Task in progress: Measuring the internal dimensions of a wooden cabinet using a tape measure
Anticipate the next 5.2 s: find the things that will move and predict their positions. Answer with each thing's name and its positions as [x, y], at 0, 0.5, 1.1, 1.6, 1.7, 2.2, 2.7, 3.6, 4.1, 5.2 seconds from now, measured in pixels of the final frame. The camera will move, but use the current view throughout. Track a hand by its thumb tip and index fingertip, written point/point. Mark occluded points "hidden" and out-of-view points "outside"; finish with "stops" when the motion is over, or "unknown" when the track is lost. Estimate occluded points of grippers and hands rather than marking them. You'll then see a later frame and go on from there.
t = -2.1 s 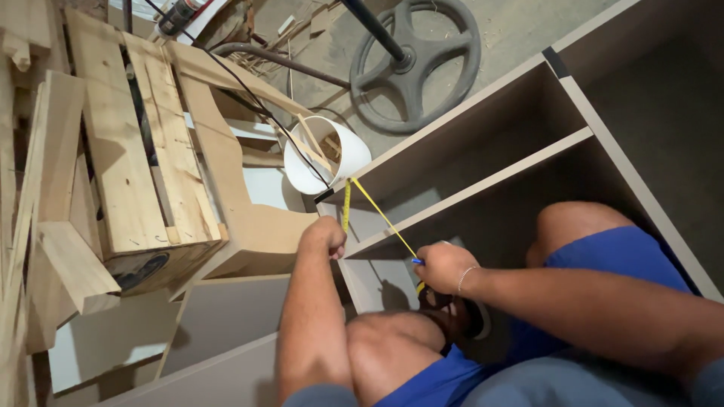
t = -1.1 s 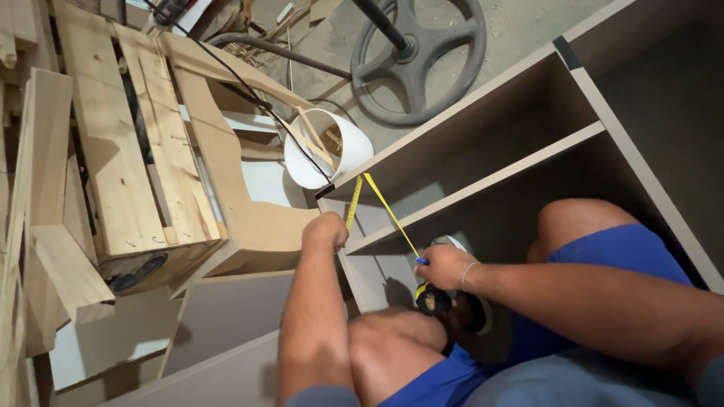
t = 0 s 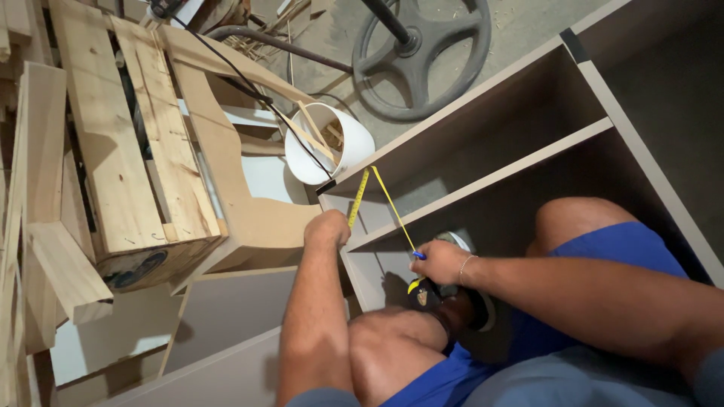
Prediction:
yellow and black tape measure: [422, 294] [423, 292] [424, 290] [424, 289] [424, 289] [424, 289] [426, 287] [425, 289] [426, 290] [434, 281]
blue pen: [419, 257] [418, 254] [419, 253] [418, 252] [419, 252] [419, 251] [420, 251] [419, 252] [419, 253] [427, 243]
left hand: [342, 239]/[343, 233] [341, 238]/[344, 231] [341, 238]/[344, 231] [343, 240]/[345, 231] [343, 240]/[345, 231] [342, 244]/[345, 232] [344, 240]/[346, 230] [342, 242]/[346, 230] [343, 240]/[346, 229] [346, 224]/[342, 221]
right hand: [411, 267]/[418, 270] [410, 266]/[417, 268] [411, 264]/[418, 265] [411, 263]/[419, 266] [411, 264]/[419, 265] [412, 264]/[419, 267] [413, 263]/[420, 266] [413, 265]/[420, 267] [413, 265]/[420, 266] [420, 252]/[428, 256]

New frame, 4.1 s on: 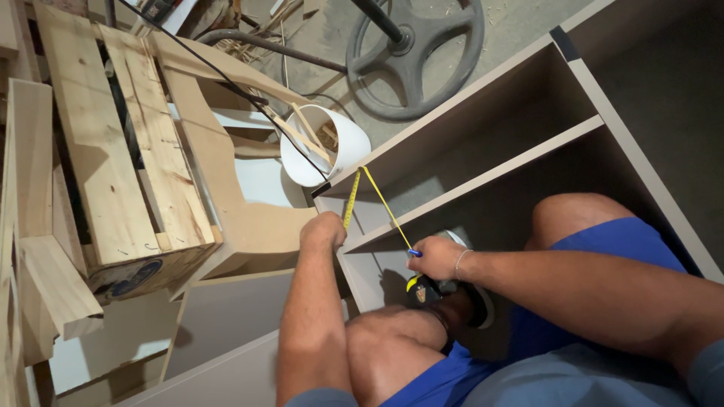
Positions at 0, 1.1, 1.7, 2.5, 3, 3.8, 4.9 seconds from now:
yellow and black tape measure: [422, 291] [429, 281] [489, 295] [472, 278] [467, 260] [460, 262] [422, 254]
blue pen: [414, 253] [422, 244] [480, 243] [475, 231] [471, 216] [461, 220] [439, 215]
left hand: [338, 243]/[342, 231] [341, 226]/[337, 223] [301, 160]/[299, 164] [399, 141]/[407, 147] [440, 162]/[439, 168] [430, 178]/[427, 183] [375, 99]/[396, 122]
right hand: [408, 265]/[416, 266] [414, 253]/[423, 256] [456, 249]/[459, 266] [454, 234]/[454, 253] [454, 222]/[452, 239] [449, 230]/[450, 242] [417, 215]/[420, 236]

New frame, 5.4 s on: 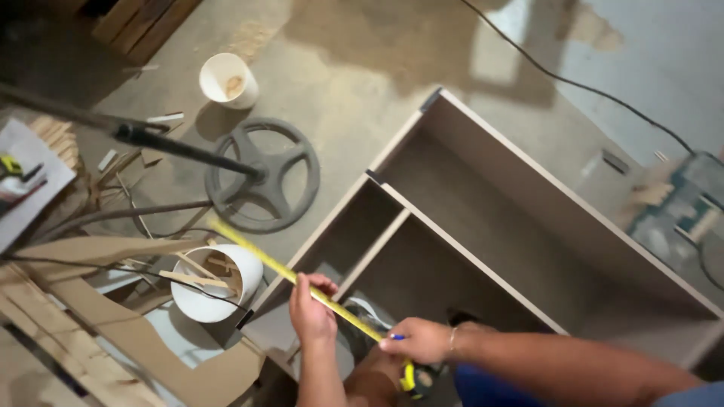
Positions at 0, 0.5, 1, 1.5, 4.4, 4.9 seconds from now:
yellow and black tape measure: [414, 379] outside outside outside outside outside
blue pen: [397, 337] outside outside outside outside outside
left hand: [300, 277]/[320, 283] outside outside outside unknown
right hand: [381, 346]/[393, 355] outside outside outside outside outside

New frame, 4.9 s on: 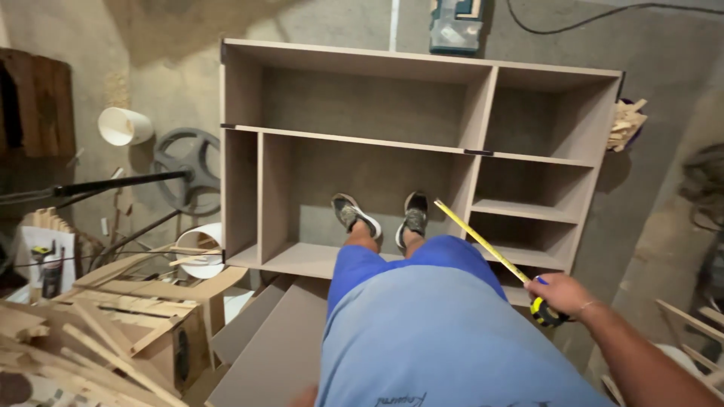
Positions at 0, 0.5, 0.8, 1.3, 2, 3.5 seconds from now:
yellow and black tape measure: [547, 311] [491, 279] [477, 276] [473, 266] [470, 227] [460, 223]
blue pen: [540, 280] [479, 254] [462, 251] [471, 248] [478, 220] [468, 219]
right hand: [524, 283]/[529, 296] [465, 264]/[468, 264] [449, 262]/[453, 263] [462, 257]/[468, 261] [471, 225]/[478, 233] [460, 221]/[470, 228]

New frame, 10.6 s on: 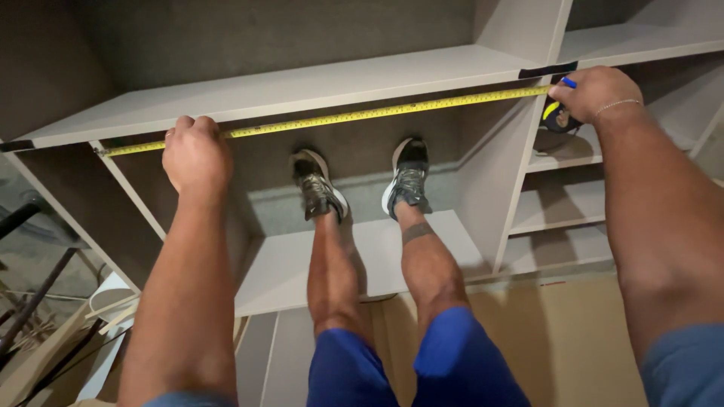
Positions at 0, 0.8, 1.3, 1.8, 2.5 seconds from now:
yellow and black tape measure: [558, 116] [385, 103] [389, 103] [556, 106] [559, 111]
left hand: [209, 141]/[212, 138] [232, 124]/[218, 120] [222, 127]/[210, 119] [195, 128]/[200, 146] [206, 132]/[213, 137]
right hand: [550, 88]/[571, 103] [437, 76]/[460, 82] unknown

